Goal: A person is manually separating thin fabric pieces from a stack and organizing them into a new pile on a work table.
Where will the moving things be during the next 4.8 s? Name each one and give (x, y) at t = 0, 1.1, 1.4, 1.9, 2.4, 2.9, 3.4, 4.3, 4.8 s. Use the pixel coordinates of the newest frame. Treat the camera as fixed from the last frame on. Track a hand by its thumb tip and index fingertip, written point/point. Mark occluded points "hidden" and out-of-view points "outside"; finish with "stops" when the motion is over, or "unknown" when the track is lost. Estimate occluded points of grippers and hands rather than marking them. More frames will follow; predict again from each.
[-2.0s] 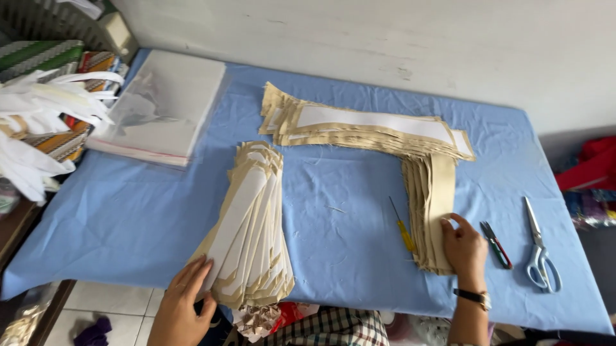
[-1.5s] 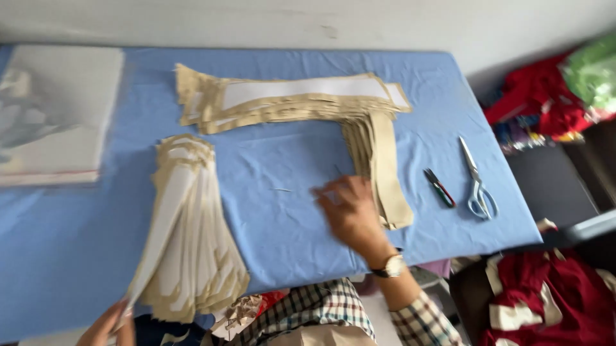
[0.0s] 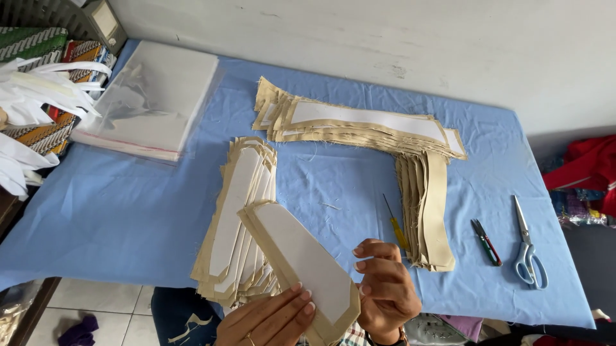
beige fabric cuff piece with white interfacing: (303, 264) (302, 264) (299, 262) (304, 264) (295, 257) (293, 256) (333, 296) (320, 312) (313, 300)
left hand: (312, 315)/(313, 307) (315, 320)/(315, 306) (316, 325)/(317, 306) (324, 319)/(323, 304) (347, 310)/(348, 296) (330, 308)/(339, 296) (324, 296)/(329, 282) (292, 288)/(284, 317) (291, 263)/(278, 308)
right hand: (358, 288)/(364, 293) (358, 286)/(360, 296) (358, 287)/(351, 292) (363, 283)/(352, 285) (353, 291)/(347, 296) (352, 290)/(353, 288) (343, 298)/(340, 272) (326, 273)/(338, 287) (318, 255)/(329, 278)

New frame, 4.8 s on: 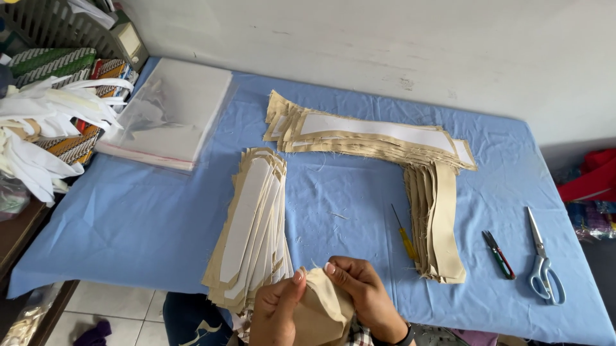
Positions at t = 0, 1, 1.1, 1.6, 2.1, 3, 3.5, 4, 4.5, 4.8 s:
beige fabric cuff piece with white interfacing: (321, 309) (309, 301) (312, 301) (322, 303) (316, 305) (308, 304) (319, 303) (320, 308) (314, 308) (315, 300)
left hand: (299, 272)/(285, 317) (308, 276)/(311, 275) (309, 276)/(314, 273) (314, 283)/(322, 274) (311, 279)/(313, 278) (311, 282)/(311, 279) (312, 277)/(321, 273) (309, 286)/(319, 281) (307, 277)/(310, 271) (311, 276)/(311, 274)
right hand: (326, 265)/(336, 288) (328, 279)/(315, 269) (338, 271)/(328, 263) (330, 266)/(329, 282) (333, 277)/(324, 285) (332, 284)/(331, 286) (334, 275)/(310, 256) (321, 276)/(324, 284) (318, 282)/(312, 288) (343, 282)/(340, 272)

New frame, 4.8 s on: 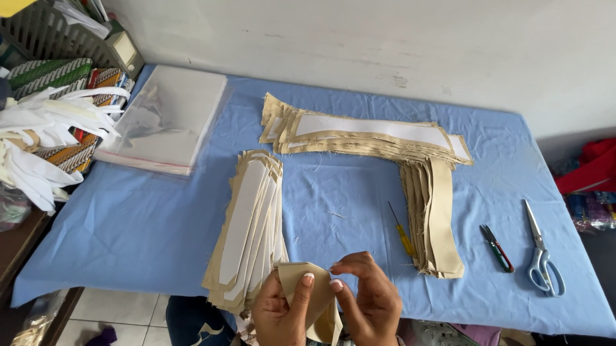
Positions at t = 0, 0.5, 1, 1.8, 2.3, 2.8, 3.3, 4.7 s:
beige fabric cuff piece with white interfacing: (313, 300) (311, 303) (308, 301) (319, 311) (317, 313) (316, 300) (311, 302) (316, 295)
left hand: (308, 276)/(309, 274) (308, 281)/(308, 277) (305, 276)/(307, 276) (315, 284)/(313, 281) (303, 280)/(302, 291) (289, 275)/(286, 281) (290, 281)/(292, 275) (318, 315)/(319, 311)
right hand: (338, 280)/(335, 271) (329, 281)/(328, 286) (325, 284)/(326, 279) (336, 285)/(332, 286) (330, 285)/(328, 283) (359, 322)/(360, 321) (318, 241)/(320, 226) (355, 248)/(359, 236)

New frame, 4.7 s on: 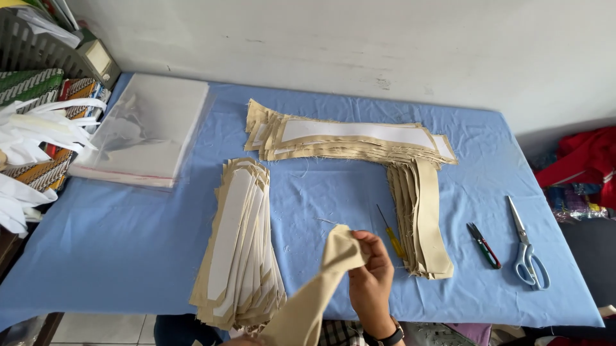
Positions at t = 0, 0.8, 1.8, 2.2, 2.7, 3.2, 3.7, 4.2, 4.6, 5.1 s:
beige fabric cuff piece with white interfacing: (310, 300) (315, 314) (301, 328) (310, 341) (320, 322) (315, 314) (321, 309) stops
left hand: (313, 319)/(313, 315) (308, 294)/(310, 281) (297, 310)/(299, 301) (302, 332)/(305, 332) (302, 299)/(302, 316) (295, 271)/(287, 298) (326, 305)/(305, 295) (316, 292)/(310, 301) (306, 291)/(314, 279) (323, 297)/(318, 284)
right hand: (346, 251)/(350, 238) (335, 307)/(327, 300) (313, 301)/(309, 298) (310, 345)/(319, 339) (323, 296)/(313, 304) (323, 287)/(311, 297) (324, 273)/(316, 292) (329, 273)/(320, 290) (333, 275)/(332, 294) (342, 272)/(340, 300)

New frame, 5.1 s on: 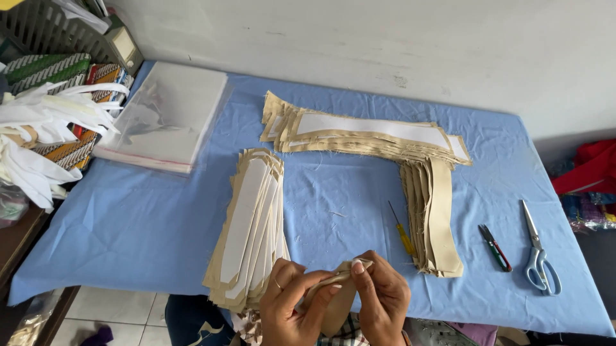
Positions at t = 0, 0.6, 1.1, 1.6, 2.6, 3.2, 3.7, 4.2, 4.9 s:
beige fabric cuff piece with white interfacing: (335, 296) (326, 304) (321, 308) (325, 314) (327, 317) (328, 294) (315, 266) (313, 265) (302, 271)
left hand: (337, 284)/(333, 273) (325, 286)/(321, 292) (317, 282)/(306, 298) (322, 283)/(320, 295) (328, 292)/(332, 293) (317, 327)/(295, 320) (249, 287)/(249, 278) (237, 280)/(243, 285) (216, 275)/(218, 286)
right hand: (356, 263)/(352, 290) (347, 286)/(338, 278) (366, 288)/(355, 273) (338, 288)/(345, 296) (344, 279)/(342, 282) (368, 260)/(370, 262) (397, 236)/(400, 238) (395, 238)/(399, 240) (384, 250)/(387, 261)

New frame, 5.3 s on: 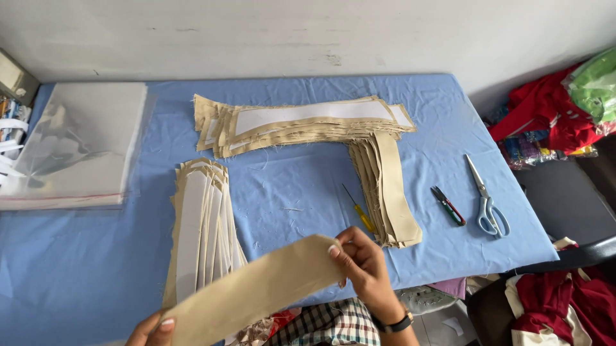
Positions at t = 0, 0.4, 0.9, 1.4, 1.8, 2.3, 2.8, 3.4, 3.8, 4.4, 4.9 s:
beige fabric cuff piece with white interfacing: (255, 291) (285, 320) (392, 182) (390, 181) (388, 181) (383, 184) (377, 195) stops
beige fabric cuff piece with white interfacing: (190, 238) (190, 238) (190, 238) (190, 238) (190, 238) (191, 240) (209, 255) (253, 292) (247, 294) (261, 293) (253, 295)
right hand: (332, 252)/(336, 257) (316, 319)/(304, 307) (406, 185)/(405, 188) (401, 196)/(406, 194) (408, 205)/(412, 200) (384, 212)/(384, 210) (296, 280)/(309, 252) (312, 293)/(310, 297) (310, 306)/(315, 301) (322, 322)/(329, 317) (309, 313)/(305, 314)

